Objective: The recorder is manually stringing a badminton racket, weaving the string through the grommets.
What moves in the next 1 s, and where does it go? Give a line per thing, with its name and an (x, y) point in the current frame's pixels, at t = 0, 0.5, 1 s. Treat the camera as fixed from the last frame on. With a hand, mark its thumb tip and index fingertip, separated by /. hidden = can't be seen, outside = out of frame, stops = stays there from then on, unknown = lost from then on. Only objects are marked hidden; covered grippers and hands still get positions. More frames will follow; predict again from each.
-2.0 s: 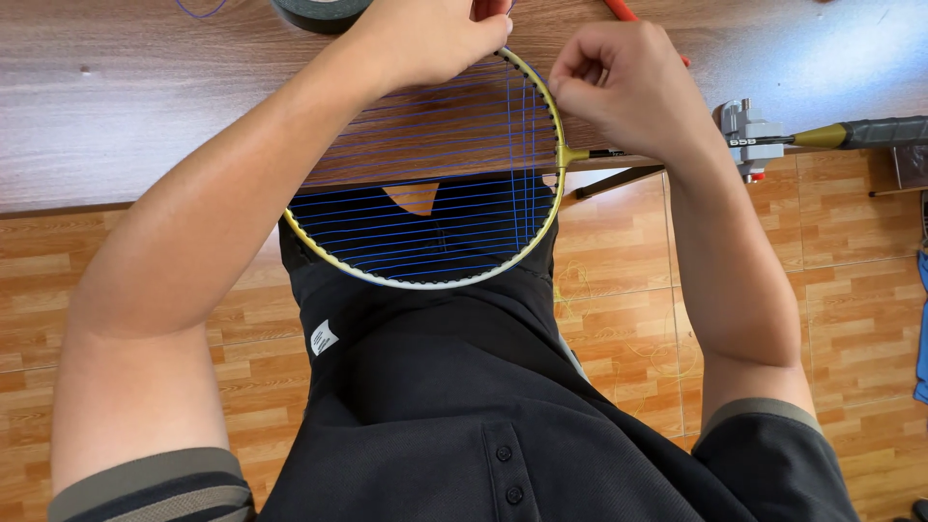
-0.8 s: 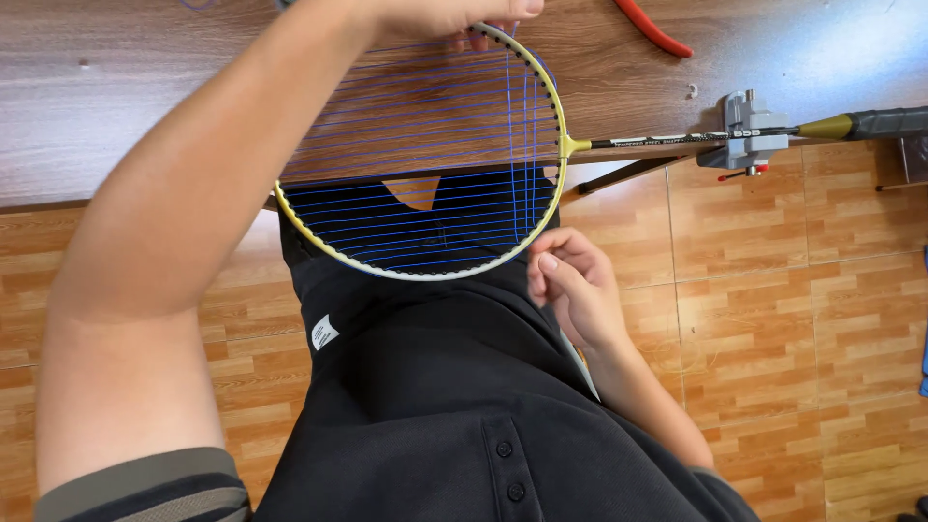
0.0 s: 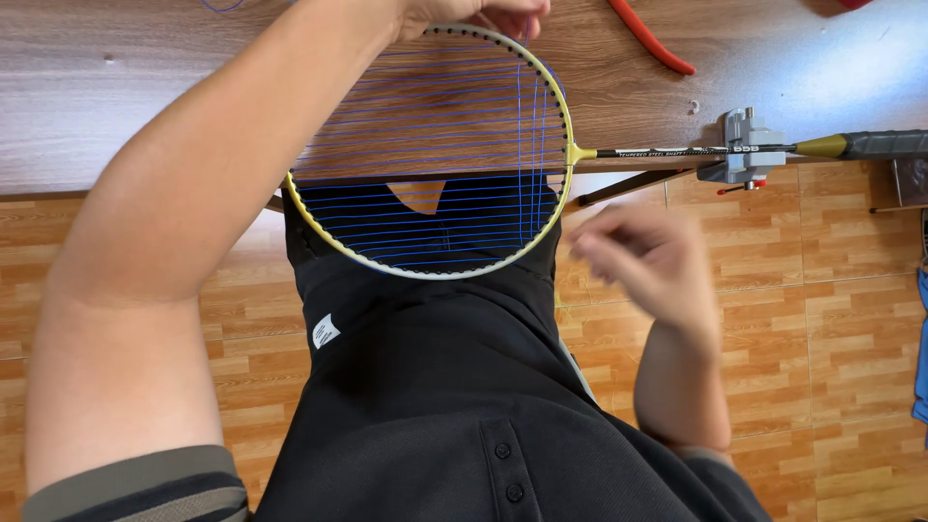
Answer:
right hand: (578, 244)/(572, 242) (424, 22)/outside outside

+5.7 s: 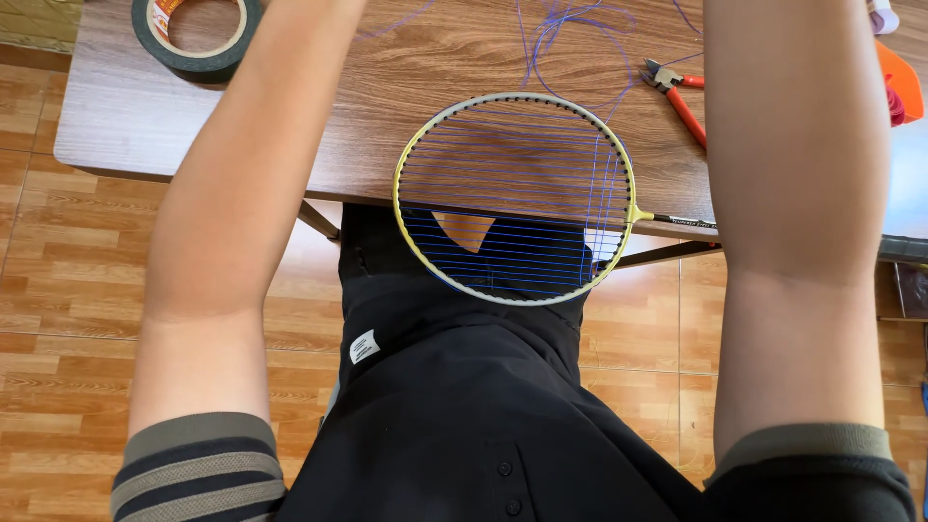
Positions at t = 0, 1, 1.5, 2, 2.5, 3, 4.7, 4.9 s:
blue racket string: hidden (549, 42) (564, 55) (585, 74) (598, 68) (600, 90) (605, 91) (556, 37)

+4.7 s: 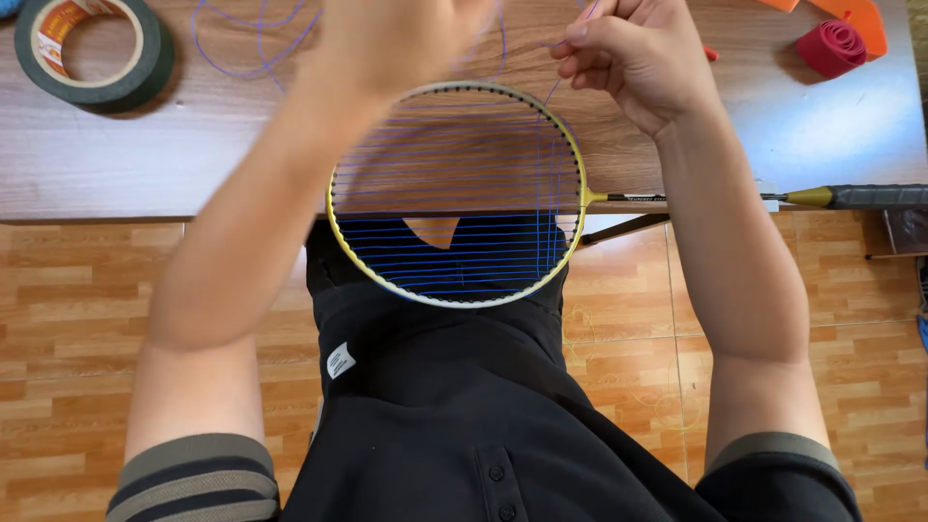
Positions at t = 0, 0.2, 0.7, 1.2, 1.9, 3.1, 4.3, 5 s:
blue racket string: (551, 65) (485, 15) (573, 60) (550, 60) (547, 35) (511, 23) (519, 20) (544, 51)
right hand: (578, 27)/(582, 32) (572, 35)/(580, 37) (601, 32)/(608, 18) (553, 78)/(561, 61) (553, 81)/(564, 63) (551, 80)/(569, 62) (547, 80)/(565, 56) (553, 57)/(558, 54)

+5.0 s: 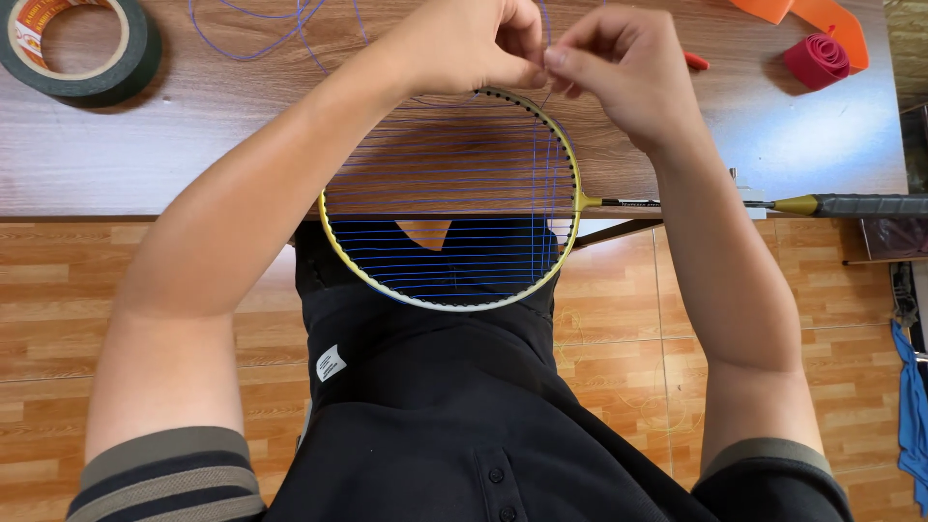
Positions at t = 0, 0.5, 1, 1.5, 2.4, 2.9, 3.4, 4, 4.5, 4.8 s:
blue racket string: (545, 43) (548, 52) (494, 9) (480, 0) (472, 20) (475, 23) (478, 15) (497, 9) (565, 60) (553, 68)
left hand: (543, 81)/(528, 71) (522, 94)/(510, 81) (507, 110)/(501, 89) (509, 110)/(501, 84) (501, 119)/(495, 92) (499, 127)/(498, 94) (503, 108)/(495, 104) (511, 110)/(510, 95) (512, 101)/(492, 98) (524, 103)/(520, 84)
right hand: (555, 49)/(560, 46) (548, 77)/(552, 84) (542, 85)/(541, 84) (545, 78)/(550, 80) (541, 94)/(547, 89) (538, 106)/(543, 104) (537, 111)/(542, 109) (543, 101)/(543, 106) (556, 73)/(543, 89) (554, 68)/(540, 82)

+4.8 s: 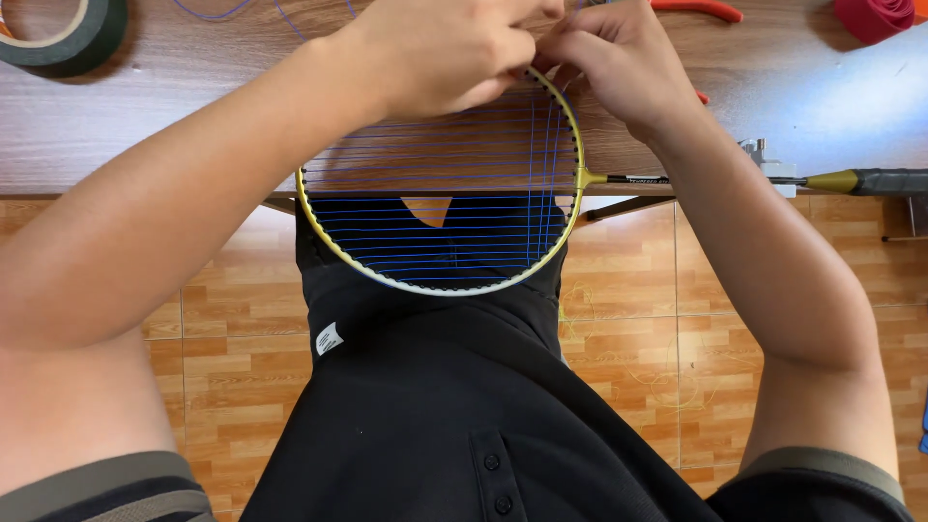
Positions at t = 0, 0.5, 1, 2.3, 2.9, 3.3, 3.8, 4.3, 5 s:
blue racket string: (548, 43) (550, 16) (553, 55) outside outside outside outside stops
left hand: (513, 88)/(508, 65) (507, 85)/(505, 73) (546, 64)/(546, 52) (474, 109)/(454, 104) (488, 103)/(476, 103) (498, 116)/(489, 112) (457, 129)/(443, 118) (460, 128)/(442, 118) (468, 119)/(467, 119)
right hand: (550, 42)/(535, 58) (539, 56)/(530, 72) (587, 22)/(578, 17) (514, 100)/(518, 88) (524, 89)/(519, 80) (526, 88)/(512, 76) (508, 119)/(511, 106) (508, 127)/(514, 117) (517, 124)/(504, 102)

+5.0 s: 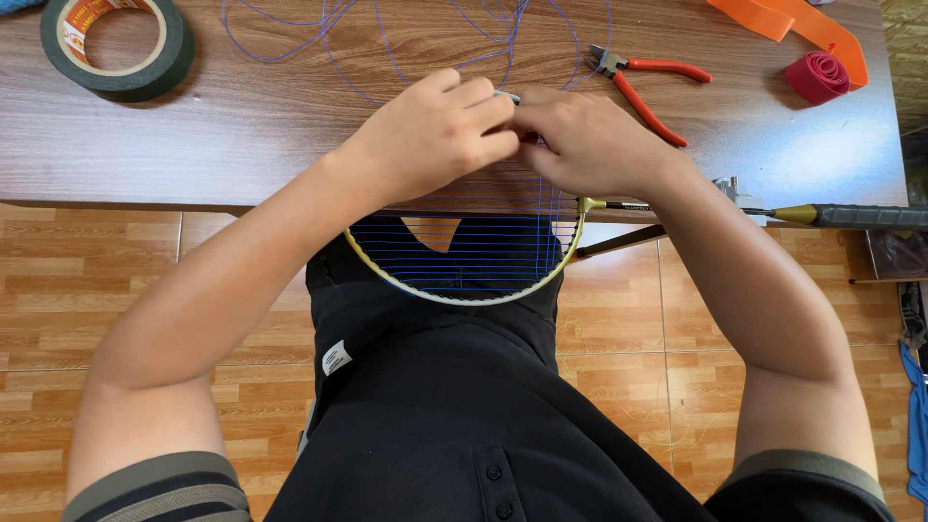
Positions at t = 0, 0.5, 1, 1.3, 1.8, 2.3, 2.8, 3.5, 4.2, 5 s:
blue racket string: (486, 43) (479, 44) (484, 47) (480, 47) (476, 47) (472, 48) stops
left hand: (486, 145)/(485, 146) (489, 176)/(481, 169) (470, 166)/(462, 160) (464, 176)/(450, 167) (467, 176)/(450, 168) (480, 170)/(472, 165) (500, 187)/(491, 186) (472, 182)/(473, 175) (473, 197)/(462, 192) (492, 224)/(490, 214)
right hand: (527, 152)/(515, 135) (518, 164)/(509, 149) (542, 145)/(542, 141) (524, 162)/(526, 152) (513, 177)/(518, 166) (518, 175)/(519, 165) (536, 164)/(528, 154) (520, 182)/(525, 170) (507, 196)/(511, 182) (514, 209)/(497, 196)

